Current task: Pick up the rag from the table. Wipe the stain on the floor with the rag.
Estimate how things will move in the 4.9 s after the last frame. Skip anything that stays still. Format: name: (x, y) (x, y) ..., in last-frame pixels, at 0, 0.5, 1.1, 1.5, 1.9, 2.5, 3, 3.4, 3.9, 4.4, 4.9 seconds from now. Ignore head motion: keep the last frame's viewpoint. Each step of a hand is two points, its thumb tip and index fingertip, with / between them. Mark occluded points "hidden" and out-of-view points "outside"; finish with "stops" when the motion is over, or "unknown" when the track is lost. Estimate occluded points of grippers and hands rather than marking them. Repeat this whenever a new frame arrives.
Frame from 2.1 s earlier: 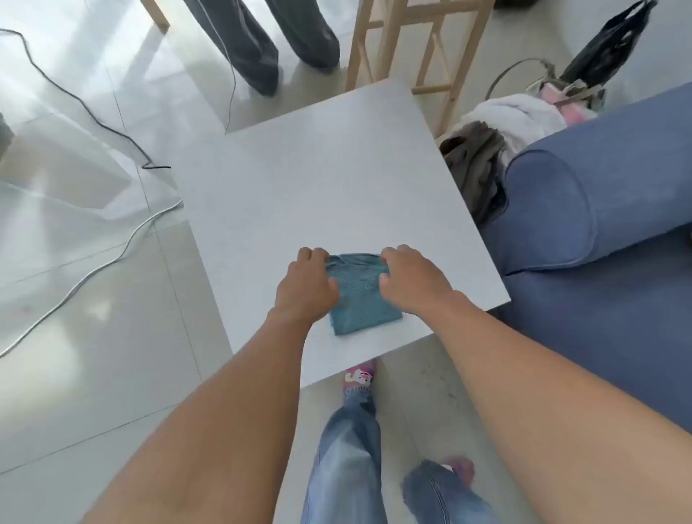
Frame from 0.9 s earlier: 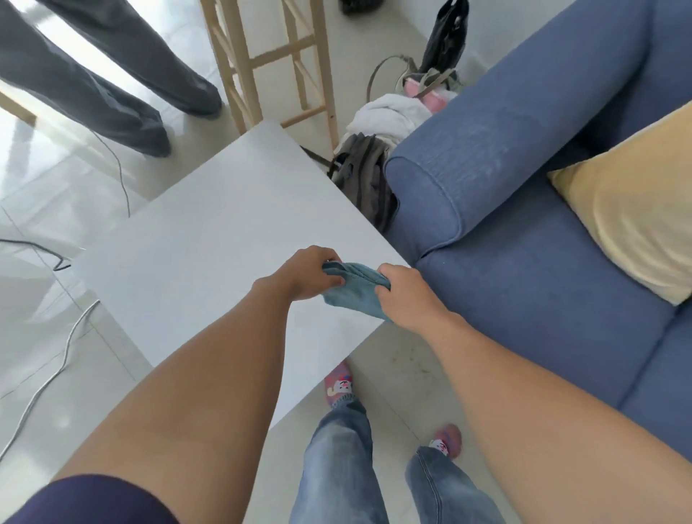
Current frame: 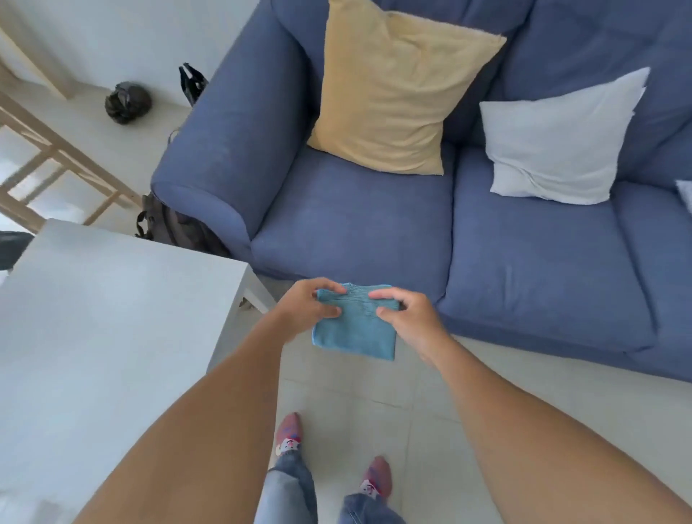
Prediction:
folded blue rag: (356, 322) (358, 353) (377, 354) (380, 360) (380, 360) (383, 342) (381, 372) (379, 361) (378, 370) (374, 381) (374, 367)
left hand: (340, 318)/(346, 298) (347, 355)/(353, 339) (366, 354)/(373, 341) (353, 367)/(352, 353) (350, 399)/(341, 373) (351, 404)/(342, 376) (350, 406)/(341, 375) (350, 406)/(341, 376) (350, 405)/(341, 375) (350, 406)/(341, 375) (325, 391)/(296, 364)
right hand: (376, 311)/(366, 294) (368, 359)/(365, 340) (385, 359)/(384, 344) (389, 360)/(394, 351) (371, 366)/(381, 350) (369, 344)/(381, 329) (366, 377)/(377, 359) (362, 362)/(376, 347) (364, 374)/(375, 356) (358, 385)/(371, 366) (356, 369)/(372, 354)

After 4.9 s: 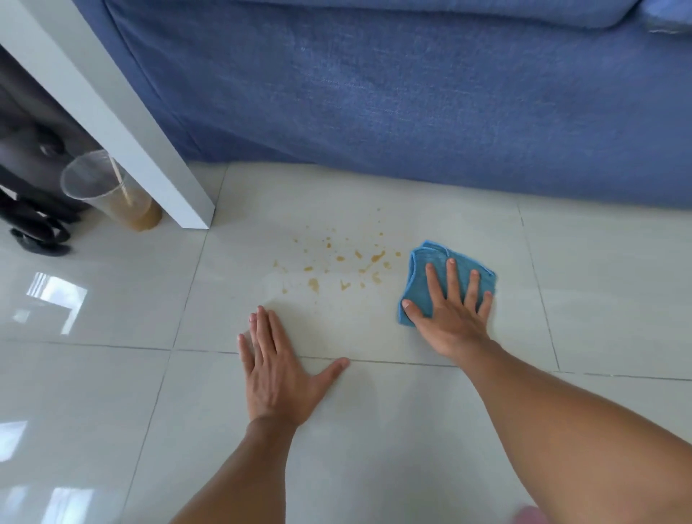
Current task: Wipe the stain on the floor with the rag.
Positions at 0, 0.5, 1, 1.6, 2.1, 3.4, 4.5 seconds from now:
folded blue rag: (446, 290) (439, 278) (401, 265) (416, 237) (364, 218) (367, 257) (291, 264)
left hand: (344, 358)/(264, 312) (336, 347)/(251, 318) (334, 346)/(253, 320) (333, 344)/(253, 320) (332, 345)/(254, 322) (335, 345)/(254, 317) (330, 343)/(252, 318)
right hand: (405, 301)/(432, 264) (400, 294)/(426, 256) (366, 287)/(383, 244) (382, 255)/(404, 216) (329, 232)/(348, 200) (340, 270)/(354, 235) (267, 285)/(264, 247)

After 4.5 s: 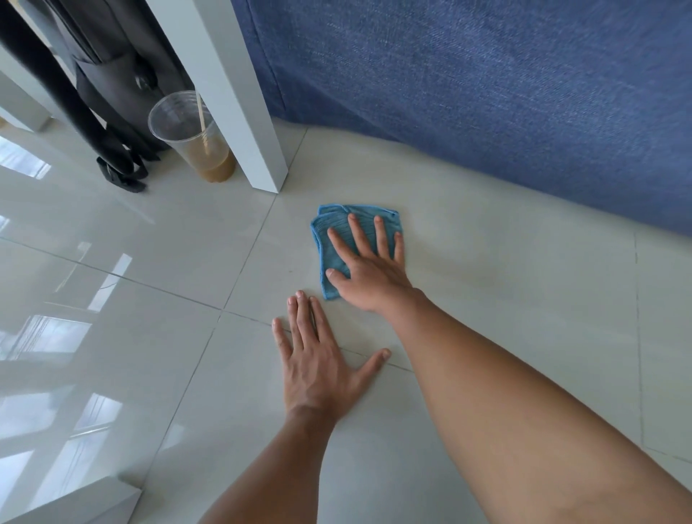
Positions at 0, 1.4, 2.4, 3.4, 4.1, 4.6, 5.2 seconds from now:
folded blue rag: (358, 251) (348, 261) (404, 237) (480, 292) (426, 219) (384, 228) (433, 285)
left hand: (385, 347)/(308, 299) (328, 341)/(248, 283) (323, 336)/(247, 283) (395, 325)/(341, 261) (365, 311)/(313, 261) (374, 330)/(310, 260) (393, 358)/(335, 265)
right hand: (329, 267)/(333, 226) (309, 285)/(323, 237) (370, 246)/(395, 214) (445, 303)/(470, 264) (391, 233)/(410, 195) (354, 246)/(363, 206) (399, 299)/(417, 254)

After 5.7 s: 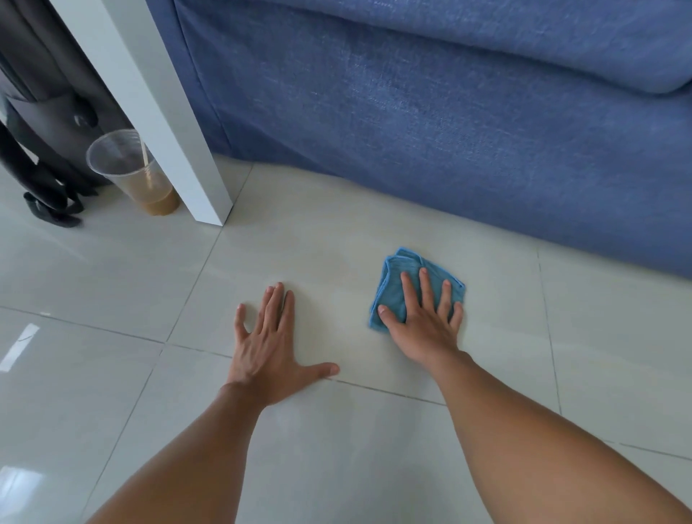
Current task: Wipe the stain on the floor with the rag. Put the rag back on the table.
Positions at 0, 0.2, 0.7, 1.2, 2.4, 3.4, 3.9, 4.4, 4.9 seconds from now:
folded blue rag: (417, 295) (405, 277) (335, 271) (298, 306) (346, 297) (348, 307) outside hidden hidden
left hand: (339, 363)/(283, 288) (341, 364)/(286, 288) (281, 381)/(206, 318) (279, 383)/(201, 325) (280, 367)/(217, 320) (343, 269)/(340, 263) outside unknown
right hand: (383, 305)/(406, 272) (371, 288)/(393, 255) (300, 292)/(312, 250) (268, 334)/(271, 288) (320, 308)/(335, 275) (382, 287)/(377, 279) outside unknown

